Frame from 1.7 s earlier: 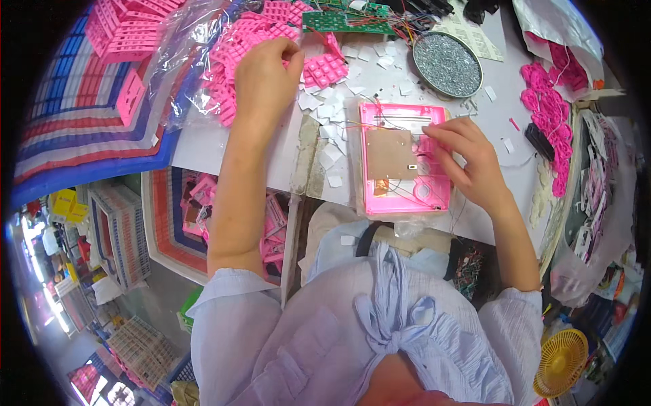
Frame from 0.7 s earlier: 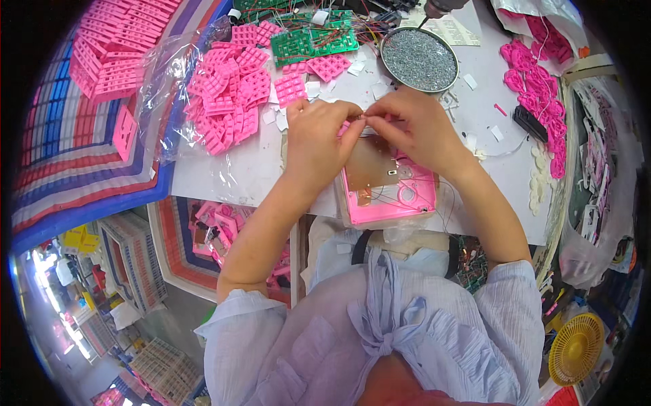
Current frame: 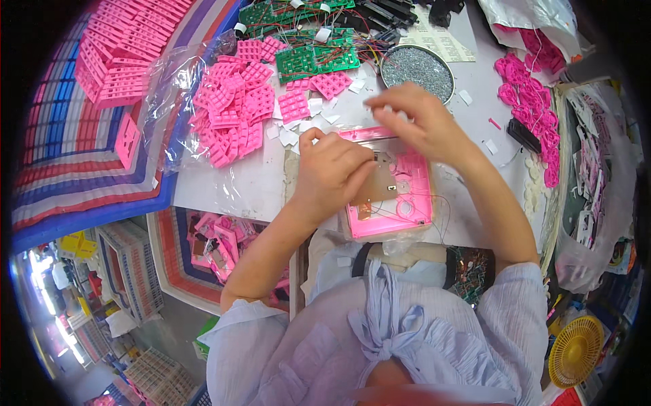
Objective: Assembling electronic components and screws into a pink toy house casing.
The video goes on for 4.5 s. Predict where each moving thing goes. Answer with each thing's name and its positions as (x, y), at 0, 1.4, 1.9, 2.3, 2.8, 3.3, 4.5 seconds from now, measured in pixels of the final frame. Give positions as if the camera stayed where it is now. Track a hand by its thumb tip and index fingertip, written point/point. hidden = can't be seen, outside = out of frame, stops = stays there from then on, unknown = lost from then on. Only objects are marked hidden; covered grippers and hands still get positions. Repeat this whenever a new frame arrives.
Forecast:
black plastic component: (523, 136) (462, 140) (379, 177) (379, 177) (373, 177) (373, 176) (379, 171)
left hand: (369, 162)/(368, 156) (353, 163)/(353, 157) (362, 172)/(361, 165) (355, 176)/(361, 167) (360, 168)/(357, 162) (366, 165)/(364, 158) (371, 139)/(366, 133)
right hand: (381, 119)/(372, 107) (480, 152)/(474, 120) (406, 186)/(393, 150) (395, 190)/(379, 161) (390, 189)/(378, 166) (395, 190)/(383, 163) (481, 148)/(515, 116)

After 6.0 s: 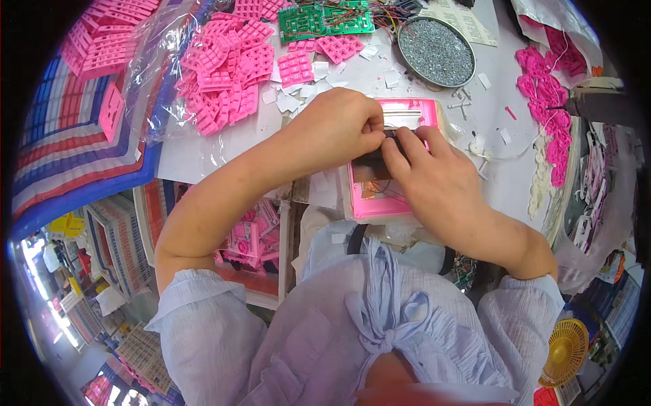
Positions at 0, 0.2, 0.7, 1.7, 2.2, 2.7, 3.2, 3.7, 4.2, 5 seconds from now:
black plastic component: (378, 155) (389, 149) (399, 147) (399, 147) (390, 150) (389, 152) (385, 152) (386, 152) (391, 150) (387, 113)
gray electric screwdriver: (605, 106) (605, 106) (543, 20) (587, 214) (567, 188) (519, 167) (503, 181) (496, 185) (532, 88) hidden
left hand: (376, 138)/(370, 128) (373, 135)/(369, 128) (422, 56)/(425, 53) (403, 173)/(403, 168) (382, 173)/(375, 139) (381, 173)/(379, 140) (383, 171)/(378, 140) (383, 172)/(381, 142) (384, 170)/(378, 141) (378, 164)/(371, 118)
right hand: (406, 173)/(394, 141) (440, 162)/(428, 124) unknown

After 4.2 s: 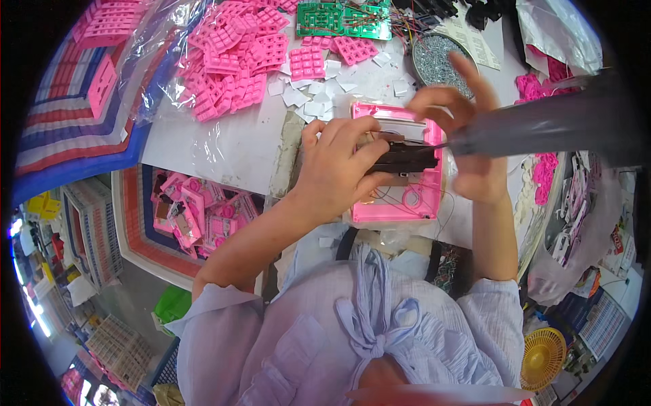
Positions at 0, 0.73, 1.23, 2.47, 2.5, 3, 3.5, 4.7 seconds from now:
black plastic component: (398, 157) (396, 121) (394, 119) (399, 118) (399, 118) (399, 118) (404, 120) hidden
gray electric screwdriver: (554, 124) hidden hidden (581, 107) (583, 110) (601, 195) (562, 117) hidden
left hand: (387, 177)/(387, 147) (380, 170)/(383, 123) (377, 165)/(384, 124) (447, 65)/(440, 66) (448, 67)/(440, 67) (416, 159)/(420, 149) (404, 137)/(405, 115) (292, 222)/(300, 186)
right hand: (430, 181)/(440, 76) (420, 109)/(430, 96) (433, 154)/(424, 120) (553, 94)/(540, 60) (554, 95)/(542, 62) (558, 182)/(564, 139) (497, 87)/(504, 74) (492, 125)/(490, 117)

